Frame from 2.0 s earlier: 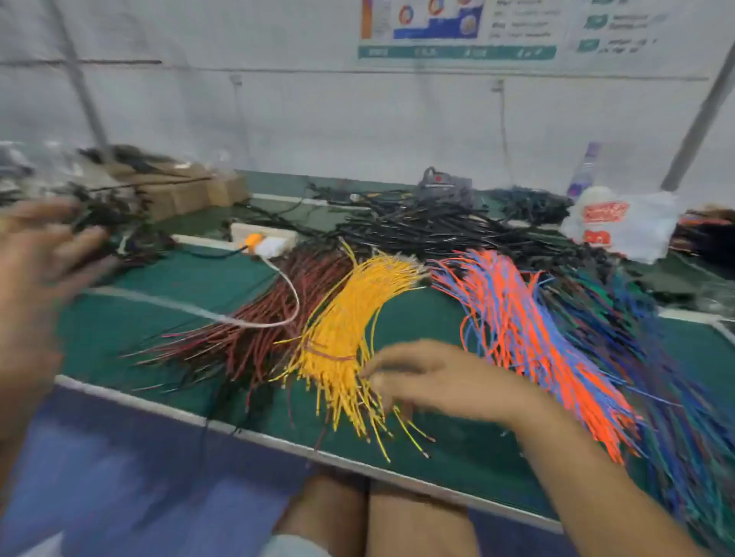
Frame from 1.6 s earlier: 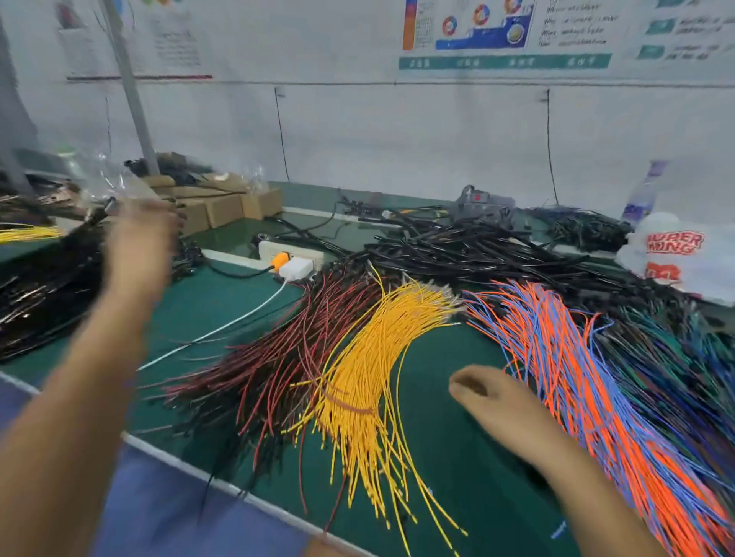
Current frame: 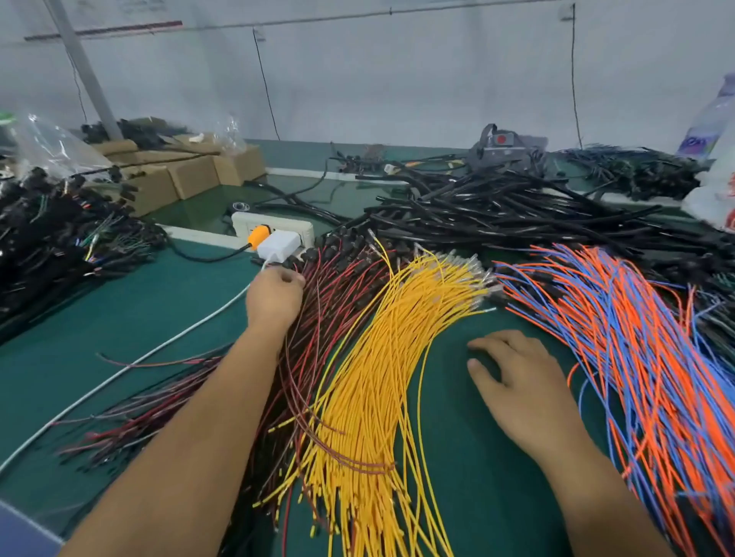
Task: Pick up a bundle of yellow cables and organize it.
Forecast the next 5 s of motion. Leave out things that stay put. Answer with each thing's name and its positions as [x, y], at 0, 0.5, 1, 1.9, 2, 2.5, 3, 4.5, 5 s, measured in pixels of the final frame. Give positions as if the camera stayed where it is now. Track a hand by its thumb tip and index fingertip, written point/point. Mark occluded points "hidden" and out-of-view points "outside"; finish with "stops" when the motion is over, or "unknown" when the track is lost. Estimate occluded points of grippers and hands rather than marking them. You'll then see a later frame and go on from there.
bunch of multicolored wires with connectors: hidden [405, 277] [398, 276] [404, 263] [405, 264] [408, 269] [421, 284] [478, 311] [429, 288]
left hand: [294, 275]/[301, 279] [424, 242]/[448, 241] [421, 206]/[436, 208] [403, 257]/[420, 260] [403, 258]/[419, 262] [412, 259]/[423, 268] [438, 277]/[436, 285] [480, 301]/[497, 320] [403, 195]/[419, 204]
right hand: [471, 358]/[467, 342] [474, 318]/[460, 304] [414, 366]/[391, 371] [512, 242]/[514, 232] [509, 229]/[511, 222] [508, 258]/[509, 242] [479, 329]/[469, 325] [520, 307]/[522, 292] [421, 344]/[408, 328]

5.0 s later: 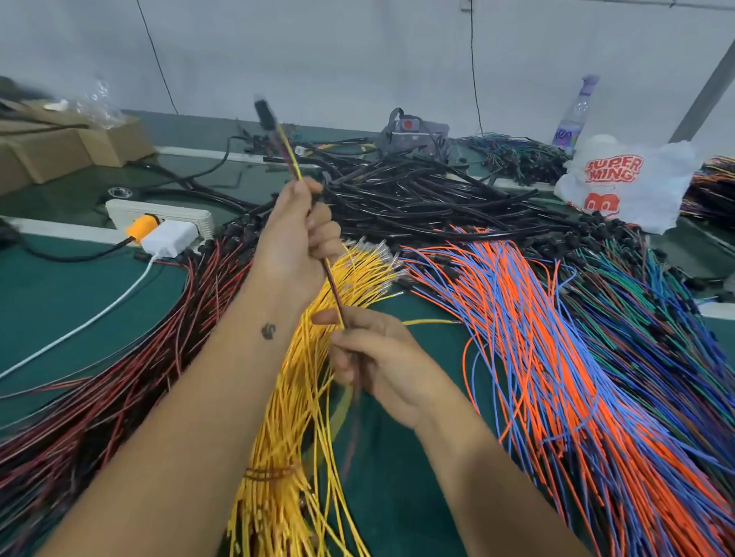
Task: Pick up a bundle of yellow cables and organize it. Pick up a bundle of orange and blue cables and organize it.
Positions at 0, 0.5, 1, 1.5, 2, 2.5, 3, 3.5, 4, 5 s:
bunch of multicolored wires with connectors: [331, 281] [306, 314] [360, 317] [365, 358] [368, 364] [381, 359] [392, 359] [393, 362] [309, 320] [331, 346]
left hand: [300, 184]/[316, 194] [337, 245]/[348, 258] [360, 234]/[371, 245] [355, 289]/[362, 296] [358, 289]/[372, 298] [384, 295]/[400, 299] [398, 296]/[416, 294] [397, 296]/[412, 299] [284, 261]/[302, 259] [321, 269]/[338, 272]
right hand: [325, 340]/[311, 324] [392, 322]/[397, 336] [381, 325]/[374, 319] [430, 325]/[431, 299] [471, 323]/[470, 320] [455, 296]/[452, 299] [419, 311]/[418, 317] [397, 315]/[398, 317] [442, 299]/[447, 305] [457, 299]/[413, 276]

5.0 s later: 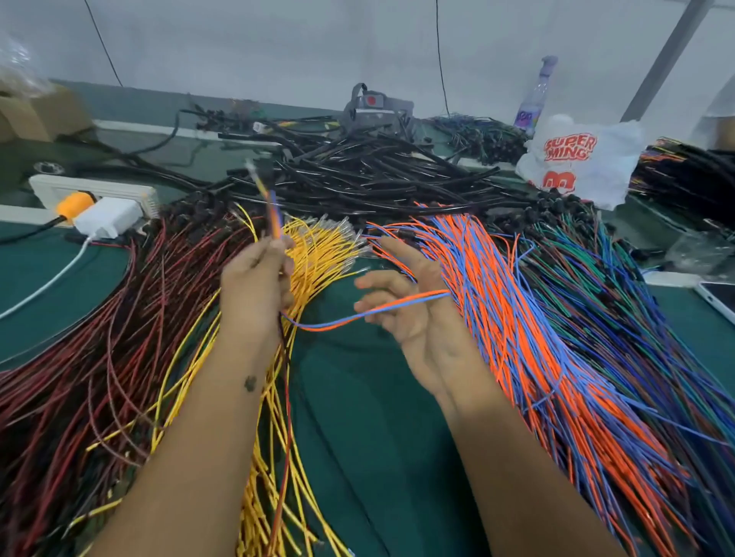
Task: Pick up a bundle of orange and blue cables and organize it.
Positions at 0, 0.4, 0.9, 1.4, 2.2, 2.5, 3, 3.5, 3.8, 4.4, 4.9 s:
bunch of multicolored wires with connectors: [287, 322] [294, 374] [328, 388] [420, 377] [420, 377] [419, 379] [418, 379] [417, 367] [370, 359] [352, 371] [336, 374]
left hand: [277, 243]/[295, 246] [330, 290]/[349, 297] [367, 260]/[383, 276] [441, 283]/[460, 301] [438, 282]/[459, 299] [440, 283]/[459, 300] [439, 282]/[454, 301] [432, 280]/[452, 295] [405, 271]/[419, 284] [346, 270]/[368, 273] [326, 263]/[348, 261]
right hand: [413, 262]/[372, 247] [329, 333]/[326, 288] [343, 401]/[345, 387] [579, 276]/[570, 280] [581, 282]/[585, 297] [589, 302]/[597, 293] [713, 236]/[695, 239] [646, 272]/[644, 299] [732, 216]/[728, 241] [382, 286]/[374, 293] [333, 330]/[349, 349]

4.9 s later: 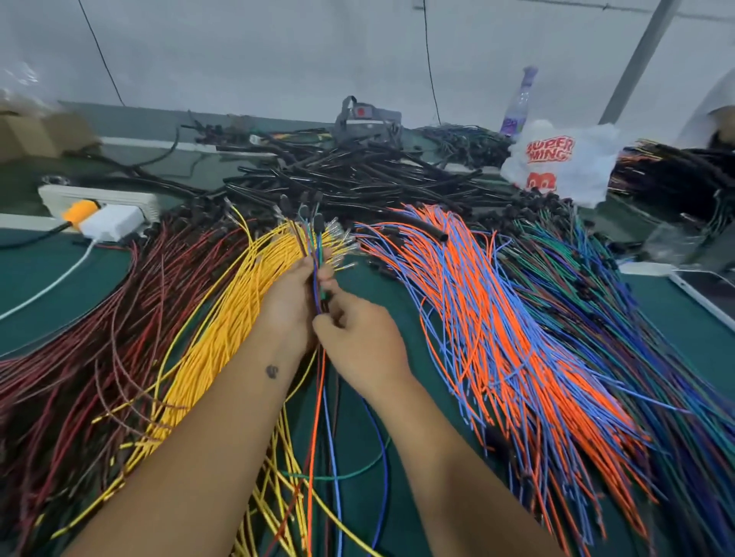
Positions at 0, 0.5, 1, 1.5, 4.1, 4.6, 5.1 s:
bunch of multicolored wires with connectors: [324, 358] [343, 347] [330, 353] [331, 352] [433, 239] [443, 266] [431, 281]
left hand: [314, 257]/[333, 254] [371, 288]/[390, 300] [364, 284]/[378, 294] [363, 285]/[381, 299] [350, 264]/[338, 276] [358, 288]/[356, 301] [348, 280]/[348, 293]
right hand: [319, 316]/[335, 333] [397, 259]/[385, 275] [382, 257]/[378, 259] [386, 250]/[380, 252] [431, 234]/[436, 261] [428, 254]/[427, 271] [390, 257]/[375, 277]

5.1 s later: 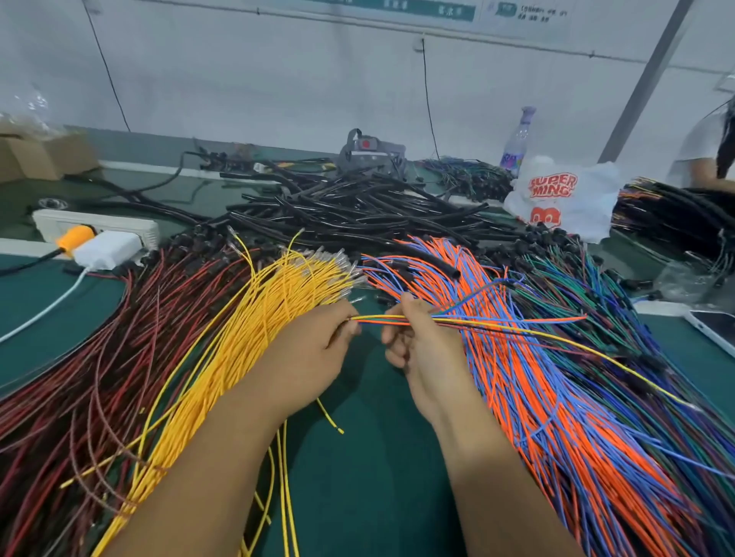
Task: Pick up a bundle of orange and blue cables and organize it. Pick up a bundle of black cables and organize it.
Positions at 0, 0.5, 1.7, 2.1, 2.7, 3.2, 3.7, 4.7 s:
bunch of multicolored wires with connectors: [448, 322] [451, 326] [479, 336] [490, 353] [481, 356] [474, 347] [455, 340] [432, 337]
black sleeve tube: [385, 249] [385, 249] [385, 249] [384, 243] [413, 209] [210, 331] [222, 334] [232, 324]
left hand: [358, 319]/[358, 333] [344, 306]/[363, 312] [373, 280]/[379, 287] [402, 263]/[418, 237] [451, 200]/[478, 194] [341, 277]/[339, 260] [342, 308]/[352, 297] [340, 316]/[347, 317]
right hand: [403, 294]/[387, 316] [388, 303]/[374, 314] [403, 291]/[386, 292] [422, 299]/[420, 301] [414, 299]/[402, 303] [386, 304]/[388, 309] [367, 315]/[367, 321] [359, 313]/[359, 316]

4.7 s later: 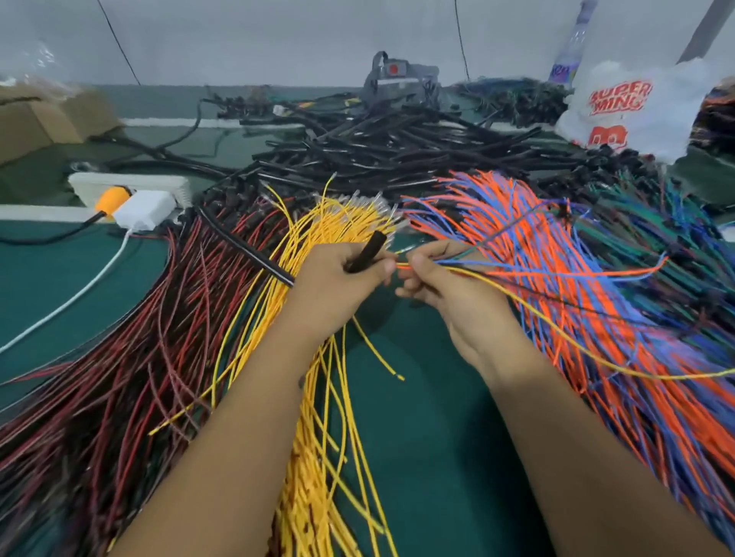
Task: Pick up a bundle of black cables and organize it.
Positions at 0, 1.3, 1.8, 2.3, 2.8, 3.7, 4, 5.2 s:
bunch of multicolored wires with connectors: [494, 278] [502, 283] [505, 288] [529, 283] [511, 275] [510, 281] [505, 276] [526, 269]
black sleeve tube: [281, 276] [284, 280] [284, 283] [254, 284] [259, 281] [239, 287] [240, 289] [253, 298]
left hand: [390, 261]/[398, 262] [386, 258]/[386, 278] [389, 255]/[391, 261] [377, 265]/[389, 255] [380, 267]/[392, 256] [384, 271]/[383, 263] [386, 271]/[390, 256] [418, 282]/[414, 271]
right hand: [410, 257]/[411, 260] [403, 266]/[403, 272] [396, 271]/[395, 264] [425, 258]/[424, 253] [407, 262]/[410, 257] [414, 275]/[415, 272] [410, 270]/[413, 266] [451, 242]/[452, 256]

